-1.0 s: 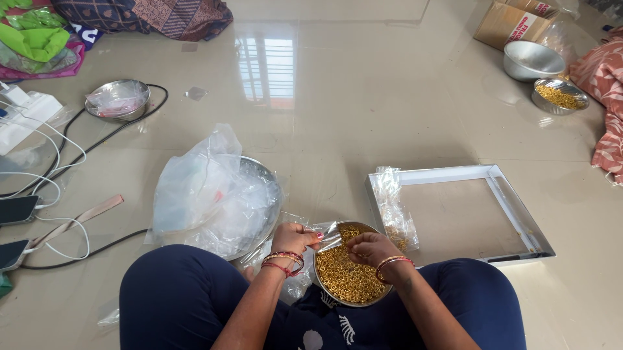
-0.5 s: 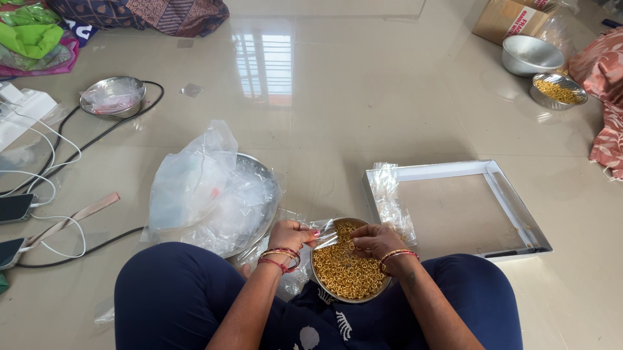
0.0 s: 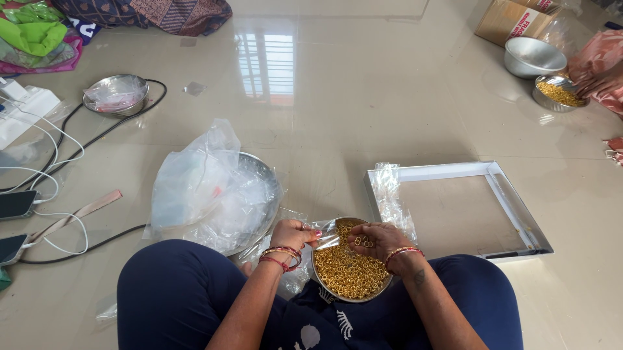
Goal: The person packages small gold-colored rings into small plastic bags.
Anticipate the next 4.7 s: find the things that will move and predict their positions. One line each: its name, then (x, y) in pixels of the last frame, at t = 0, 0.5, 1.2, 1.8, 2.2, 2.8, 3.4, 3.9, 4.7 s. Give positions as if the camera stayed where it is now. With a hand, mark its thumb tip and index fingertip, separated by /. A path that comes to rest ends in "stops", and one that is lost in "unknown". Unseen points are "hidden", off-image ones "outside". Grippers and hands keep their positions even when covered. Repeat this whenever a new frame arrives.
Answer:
left hand: (320, 232)/(315, 235) (324, 238)/(320, 239) (327, 237)/(323, 239) (328, 237)/(325, 239) (331, 237)/(327, 238) (325, 224)/(332, 235) (326, 225)/(334, 233) (320, 220)/(330, 226) (320, 217)/(331, 223)
right hand: (364, 226)/(354, 232) (359, 240)/(348, 235) (344, 236)/(347, 236) (345, 235)/(352, 238) (342, 233)/(347, 232) (337, 240)/(340, 242) (352, 230)/(343, 223) (339, 241)/(334, 239) (360, 225)/(347, 218)

